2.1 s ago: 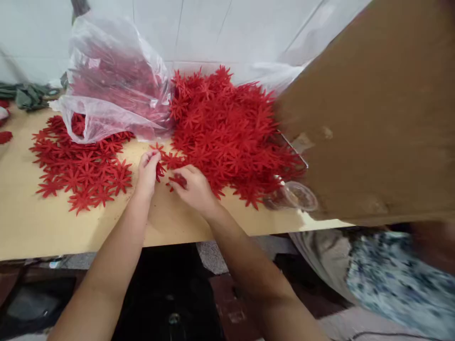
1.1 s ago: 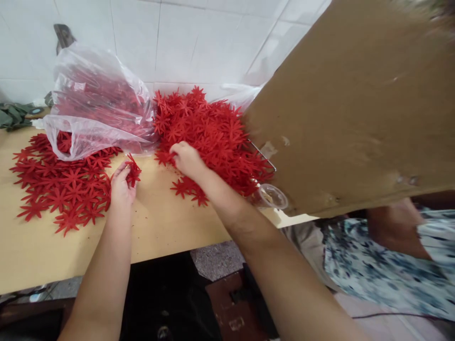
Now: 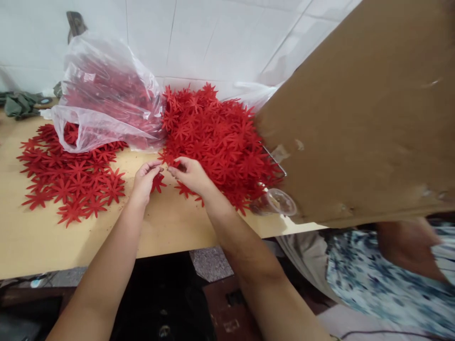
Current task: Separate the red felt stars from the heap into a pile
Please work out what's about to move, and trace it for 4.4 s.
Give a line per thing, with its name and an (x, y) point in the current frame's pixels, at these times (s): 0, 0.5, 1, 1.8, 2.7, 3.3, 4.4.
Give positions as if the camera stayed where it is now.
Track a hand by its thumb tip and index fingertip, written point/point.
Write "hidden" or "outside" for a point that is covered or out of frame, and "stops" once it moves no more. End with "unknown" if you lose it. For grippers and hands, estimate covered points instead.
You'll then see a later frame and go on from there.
small stack of red felt stars: (157, 178) (161, 174) (165, 180) (167, 179) (174, 181) (170, 182) (173, 178)
left hand: (160, 169)/(160, 163) (162, 175)/(160, 162) (167, 168)/(165, 173) (171, 173)/(167, 179) (173, 174)/(171, 178) (180, 176)/(174, 183) (177, 176)/(177, 174)
right hand: (169, 167)/(170, 167) (235, 139)/(253, 116) (167, 177)/(169, 174) (168, 178)/(170, 175) (179, 172)/(179, 173) (192, 165)/(185, 184) (181, 171)/(183, 172)

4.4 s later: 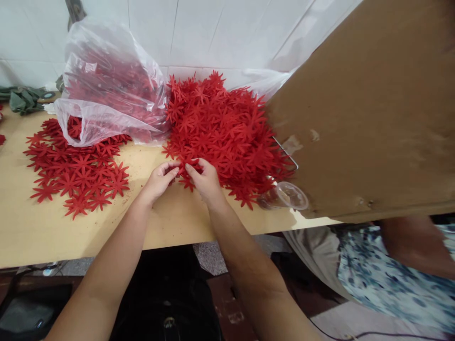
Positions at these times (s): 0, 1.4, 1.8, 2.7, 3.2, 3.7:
small stack of red felt stars: (177, 171) (171, 172) (171, 170) (168, 167) (175, 165) (179, 168)
left hand: (180, 169)/(180, 167) (176, 172)/(179, 165) (177, 170)/(178, 165) (174, 166)/(174, 166) (169, 158)/(171, 164) (179, 163)/(176, 167)
right hand: (185, 164)/(187, 165) (205, 154)/(203, 151) (207, 157)/(211, 141) (177, 159)/(178, 169) (180, 162)/(183, 164) (183, 159)/(186, 171)

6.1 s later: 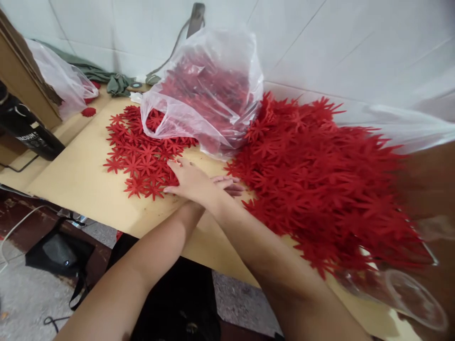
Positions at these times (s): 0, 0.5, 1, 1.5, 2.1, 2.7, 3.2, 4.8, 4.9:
thick stack of red felt stars: (173, 175) (176, 170) (176, 170) (217, 184) (212, 183) hidden hidden hidden (217, 201)
right hand: (170, 187)/(172, 168) (179, 166)/(173, 163) (172, 173)/(174, 169) (217, 178)/(215, 169) (214, 179)/(210, 184) (212, 179)/(211, 167) (206, 179)/(204, 163) (208, 176)/(207, 158) (222, 168)/(222, 155)

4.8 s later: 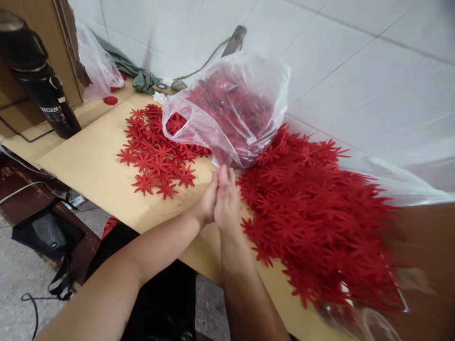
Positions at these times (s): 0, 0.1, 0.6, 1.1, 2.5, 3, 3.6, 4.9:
thick stack of red felt stars: hidden (221, 212) (235, 201) (232, 207) hidden hidden hidden (229, 193)
left hand: (219, 178)/(236, 176) (224, 178)/(244, 177) (227, 178)/(253, 183) unknown
right hand: (223, 186)/(222, 168) (236, 182)/(235, 169) (243, 182)/(243, 168) (255, 178)/(241, 171) (229, 182)/(229, 170) (233, 173)/(234, 156) (235, 172)/(234, 158) (291, 188)/(280, 181)

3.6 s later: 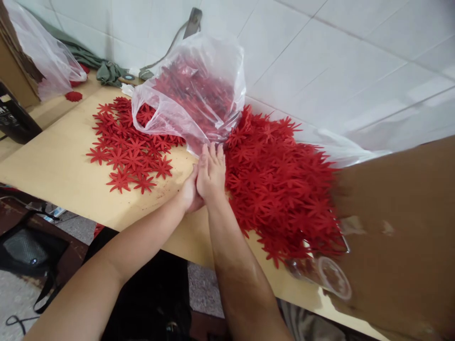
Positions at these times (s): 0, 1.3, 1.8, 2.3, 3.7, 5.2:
thick stack of red felt stars: hidden (203, 179) (207, 173) (210, 177) (218, 180) (220, 184)
left hand: (198, 162)/(219, 159) (203, 169)/(209, 174) (203, 163)/(210, 167) (206, 165)/(217, 170) (216, 175)/(220, 177) (232, 190)/(228, 184)
right hand: (204, 158)/(203, 145) (252, 166)/(245, 160) unknown

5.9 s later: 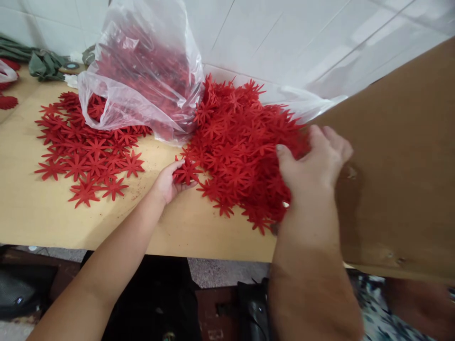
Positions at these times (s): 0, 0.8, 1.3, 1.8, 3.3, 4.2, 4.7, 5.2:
thick stack of red felt stars: (186, 171) (188, 170) (191, 173) (185, 165) (168, 157) (187, 166) (184, 166) (180, 167)
left hand: (183, 162)/(191, 164) (195, 173)/(197, 168) (204, 171)/(200, 168) (194, 164)/(189, 166) (179, 155)/(176, 157) (201, 169)/(196, 167) (197, 168)/(190, 168) (195, 166)/(188, 167)
right hand: (271, 149)/(288, 131) (212, 167)/(217, 166) (201, 167)/(198, 176) unknown

